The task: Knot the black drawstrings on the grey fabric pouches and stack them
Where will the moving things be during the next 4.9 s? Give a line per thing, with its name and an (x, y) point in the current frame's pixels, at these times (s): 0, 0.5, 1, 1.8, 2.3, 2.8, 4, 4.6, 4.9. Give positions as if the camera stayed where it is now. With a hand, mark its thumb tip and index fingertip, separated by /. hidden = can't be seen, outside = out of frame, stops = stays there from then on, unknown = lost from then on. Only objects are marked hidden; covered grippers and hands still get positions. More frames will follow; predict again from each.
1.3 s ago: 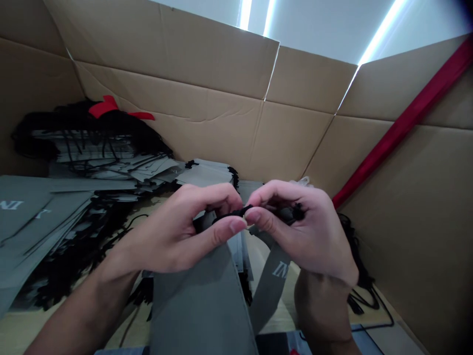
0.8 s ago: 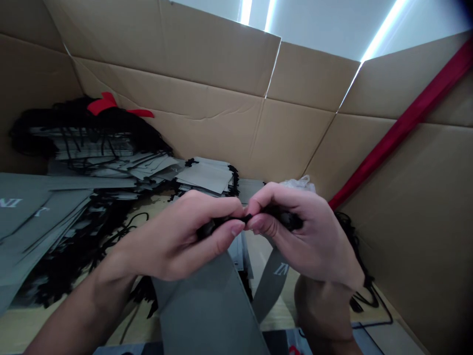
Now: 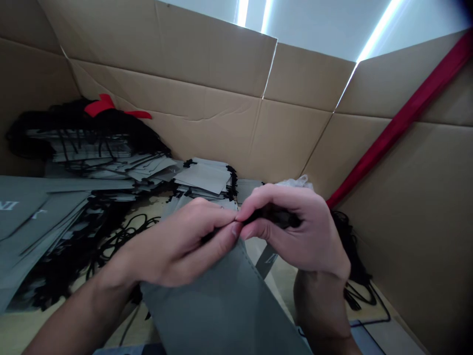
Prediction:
grey drawstring pouch: (218, 301) (222, 315) (205, 290) (216, 287) (229, 291) (213, 306) (266, 251) (216, 278) (218, 283)
bunch of grey INTEX pouches: (265, 258) (275, 277) (277, 257) (282, 261) (269, 248) (263, 272) (284, 240) (268, 287) (270, 286)
left hand: (241, 231)/(227, 254) (246, 256)/(228, 281) (232, 194)/(231, 204) (240, 208)/(239, 223) (243, 210)/(231, 228) (247, 239)/(240, 259) unknown
right hand: (229, 241)/(238, 227) (249, 265)/(260, 242) (291, 181)/(282, 197) (252, 239)/(275, 215) (237, 236)/(239, 215) (237, 249)/(250, 228) (302, 186)/(298, 205) (232, 242)/(249, 246) (240, 234)/(250, 240)

